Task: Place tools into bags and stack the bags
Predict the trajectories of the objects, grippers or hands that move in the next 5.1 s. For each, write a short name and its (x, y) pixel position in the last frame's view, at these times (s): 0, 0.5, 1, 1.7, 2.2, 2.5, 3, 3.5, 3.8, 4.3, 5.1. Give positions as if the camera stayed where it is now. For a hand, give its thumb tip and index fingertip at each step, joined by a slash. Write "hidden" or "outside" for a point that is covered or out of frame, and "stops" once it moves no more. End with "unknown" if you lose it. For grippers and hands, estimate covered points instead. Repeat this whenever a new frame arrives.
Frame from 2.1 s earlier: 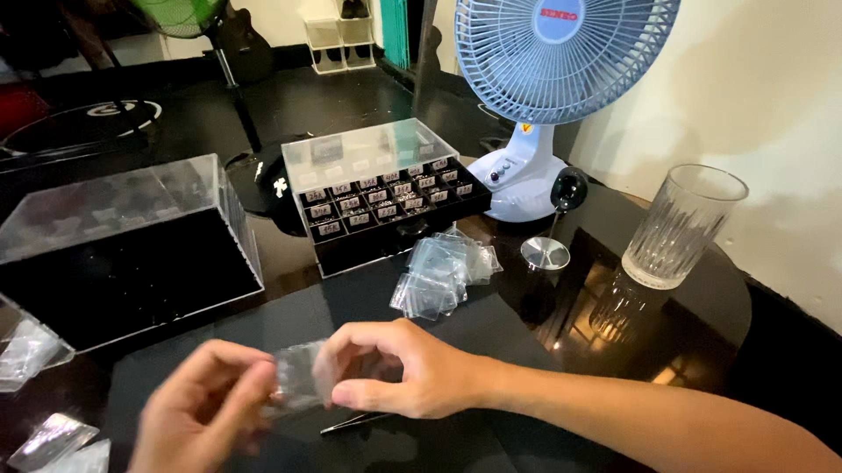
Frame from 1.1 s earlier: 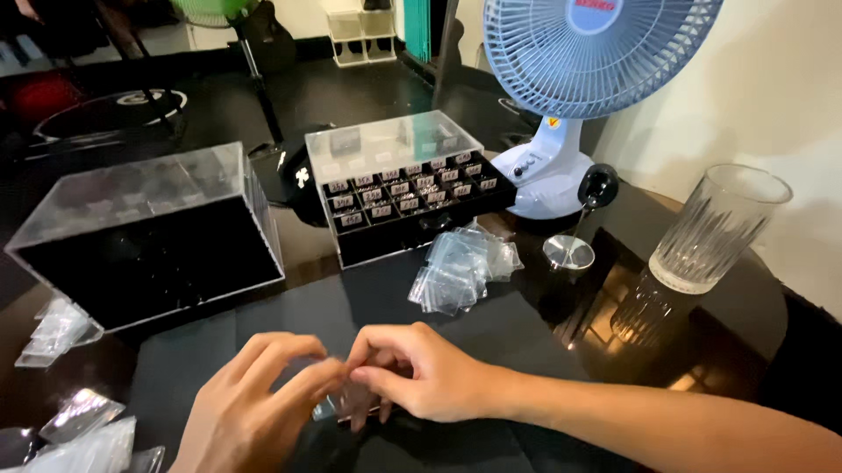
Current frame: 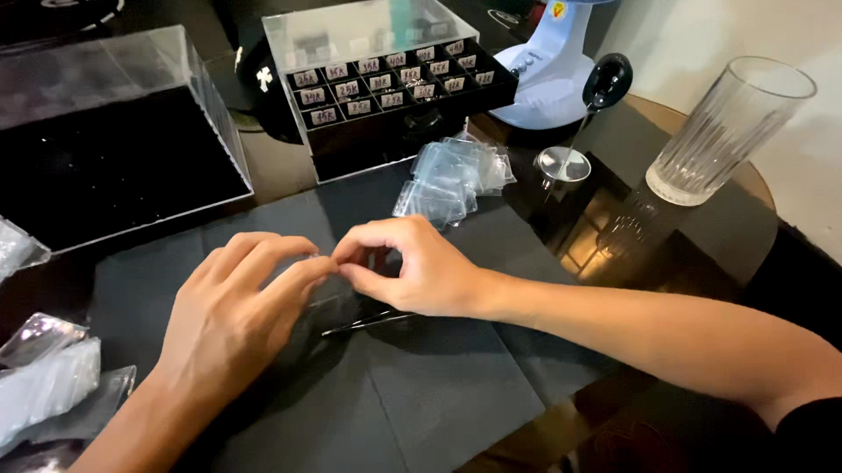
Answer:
metal tweezers: (367, 323) (367, 323) (367, 323) (367, 323) (367, 323) (356, 330) (362, 260) (345, 251) (338, 262) (487, 23) (479, 44)
small clear zip bag: (329, 292) (339, 296) (339, 295) (306, 292) (294, 292) (230, 277) (241, 279) (273, 296) (292, 300) (286, 281) (293, 286)
left hand: (305, 269)/(323, 272) (321, 276)/(329, 274) (325, 278)/(327, 275) (345, 307)/(321, 249) (319, 298)/(292, 261) (272, 286)/(240, 247) (279, 295)/(251, 251) (307, 316)/(284, 268) (323, 317)/(300, 271) (314, 292)/(294, 254) (318, 294)/(302, 258)
right hand: (341, 270)/(332, 276) (348, 273)/(342, 279) (345, 276)/(341, 283) (326, 277)/(340, 282) (329, 273)/(345, 286) (344, 343)/(356, 334) (357, 249)/(359, 252) (349, 254)/(342, 244) (334, 272)/(341, 254) (482, 18)/(488, 15) (476, 37)/(479, 39)

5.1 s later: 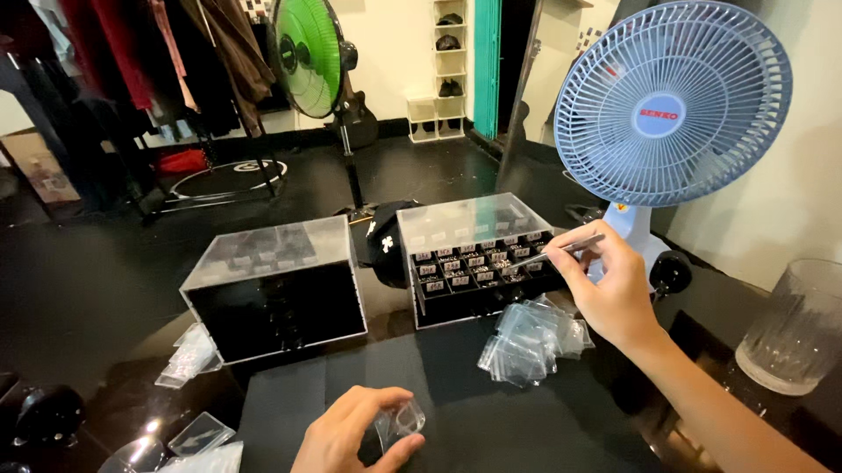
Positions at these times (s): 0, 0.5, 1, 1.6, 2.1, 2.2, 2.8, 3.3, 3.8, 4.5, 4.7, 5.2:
metal tweezers: (555, 252) (458, 397) outside outside stops
small clear zip bag: (400, 422) (410, 438) (364, 405) (431, 454) (421, 443) (423, 446) (496, 368) hidden hidden hidden hidden hidden
small clear zip bag: (200, 435) (200, 435) (200, 435) (200, 435) (200, 435) (200, 435) (200, 435) (200, 434) (232, 420) (405, 445) (422, 441) (427, 453)
left hand: (419, 433)/(410, 398) (428, 459)/(418, 414) (367, 393)/(371, 411) (417, 434)/(414, 449) (407, 437)/(392, 454) (406, 437)/(394, 454) (355, 400)/(345, 403) (196, 446)/(177, 429) (226, 404)/(226, 407) (413, 437)/(409, 416) (413, 428)/(419, 435) (402, 432)/(434, 443)
right hand: (553, 249)/(555, 250) (465, 393)/(467, 387) outside/(430, 470) (430, 433)/(434, 443) (430, 429)/(433, 433) (433, 427)/(439, 434) (496, 355)/(492, 356) (501, 341)/(492, 315) (463, 393)/(447, 382) (435, 428)/(431, 437) (436, 431)/(424, 443) (430, 441)/(436, 447)

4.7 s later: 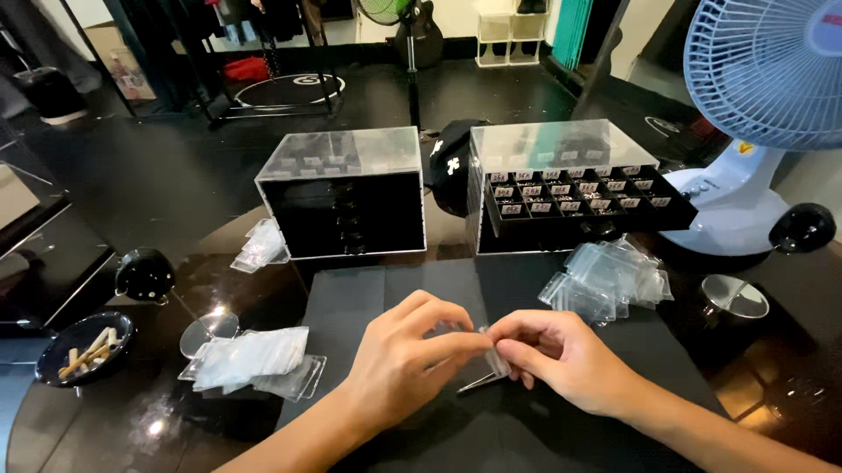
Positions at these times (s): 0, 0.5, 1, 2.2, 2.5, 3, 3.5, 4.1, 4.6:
metal tweezers: (492, 378) (492, 378) (492, 378) (494, 334) (526, 313) (497, 348) (484, 333) (675, 180) (652, 183)
small clear zip bag: (484, 352) (487, 364) (482, 373) (430, 325) (433, 327) (433, 345) (448, 349) (452, 341) (453, 348)
left hand: (478, 339)/(485, 344) (466, 340)/(498, 355) (475, 356)/(495, 355) (460, 342)/(443, 301) (463, 346)/(449, 304) (470, 363)/(458, 317) (486, 368)/(469, 323) (479, 364)/(465, 325) (479, 372)/(466, 338)
right hand: (498, 346)/(483, 355) (491, 354)/(496, 361) (492, 364)/(494, 378) (507, 348)/(506, 348) (530, 319)/(528, 312) (503, 350)/(497, 344) (504, 339)/(503, 331) (671, 191)/(683, 188) (652, 185)/(654, 186)

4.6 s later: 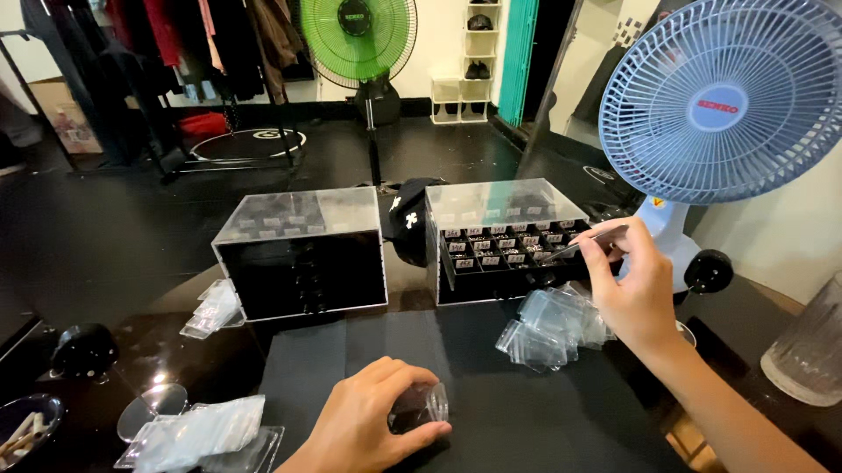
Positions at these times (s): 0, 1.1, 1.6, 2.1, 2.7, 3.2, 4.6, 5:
metal tweezers: (583, 244) (590, 242) (585, 245) (586, 243) (585, 244) (584, 245) hidden (491, 449)
small clear zip bag: (421, 406) (420, 407) (419, 407) (419, 407) (420, 406) (420, 408) (397, 389) (446, 418)
left hand: (448, 428)/(433, 394) (447, 429)/(434, 392) (446, 429)/(431, 393) (445, 427)/(431, 392) (446, 429)/(433, 391) (444, 430)/(432, 391) (390, 351)/(387, 381) (448, 399)/(445, 412)
right hand: (587, 241)/(588, 242) (592, 237)/(593, 239) (587, 241)/(593, 243) (593, 237)/(596, 241) (591, 240)/(595, 244) (587, 242)/(592, 244) (469, 442)/(439, 414) (458, 406)/(459, 415)

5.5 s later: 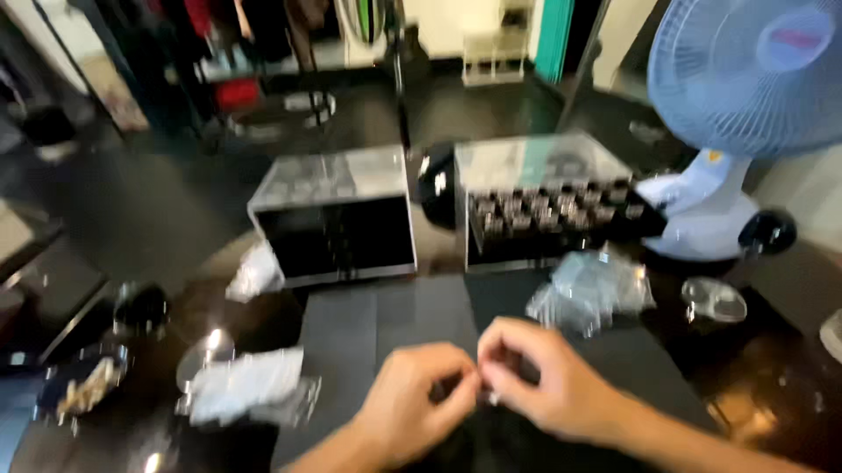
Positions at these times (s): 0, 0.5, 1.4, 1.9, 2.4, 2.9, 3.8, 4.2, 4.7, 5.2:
small clear zip bag: (487, 401) (489, 420) (486, 387) (504, 356) (565, 296) hidden hidden hidden hidden hidden
small clear zip bag: hidden hidden hidden hidden hidden (213, 395) (258, 313) (469, 354) (468, 372) (478, 385)
left hand: (475, 376)/(468, 395) (473, 380)/(459, 406) (474, 364)/(469, 384) (467, 365)/(476, 363) (355, 306)/(350, 313) (221, 396)/(245, 374) (240, 325)/(261, 302) (449, 355)/(450, 341) (481, 377)/(479, 357) (479, 376)/(474, 365)
right hand: (486, 365)/(488, 373) (480, 378)/(484, 390) (492, 357)/(498, 367) (514, 338)/(516, 342) (569, 294)/(561, 265) (529, 333)/(517, 325) (523, 337)/(513, 334) (492, 394)/(486, 380) (487, 389)/(482, 373) (494, 375)/(487, 386)

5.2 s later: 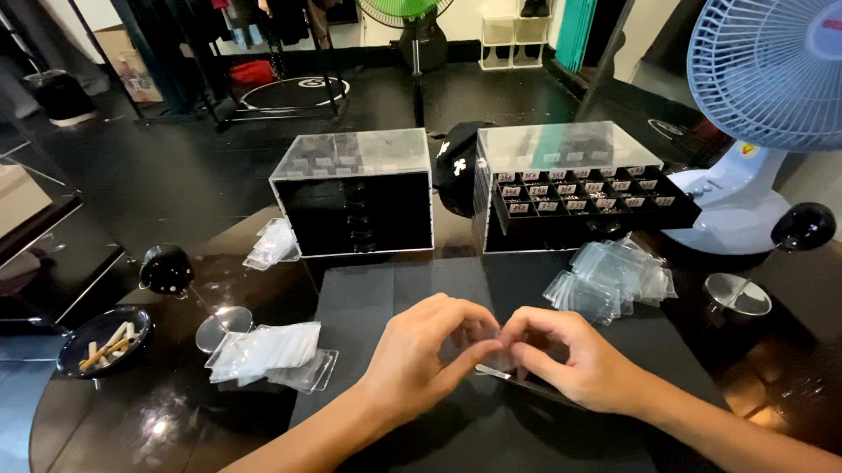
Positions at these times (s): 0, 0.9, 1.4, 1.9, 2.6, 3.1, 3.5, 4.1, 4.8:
metal tweezers: (529, 386) (529, 386) (529, 386) (529, 386) (535, 305) (684, 173) (662, 186) (663, 187) (671, 182)
small clear zip bag: (495, 355) (500, 358) (491, 356) (486, 355) (434, 299) (449, 312) (453, 317) stops
left hand: (497, 345)/(493, 334) (494, 353)/(510, 366) (509, 367)/(504, 339) (501, 360)/(499, 329) (459, 312)/(451, 281) (472, 327)/(466, 300) (474, 333)/(468, 305) (475, 336)/(471, 305) (478, 339)/(473, 306)
right hand: (510, 347)/(502, 357) (503, 355)/(520, 366) (505, 344)/(523, 356) (505, 343)/(520, 354) (534, 326)/(538, 331) (675, 171)/(684, 168) (643, 187)/(649, 190) (649, 183)/(653, 186) (662, 181)/(667, 184)

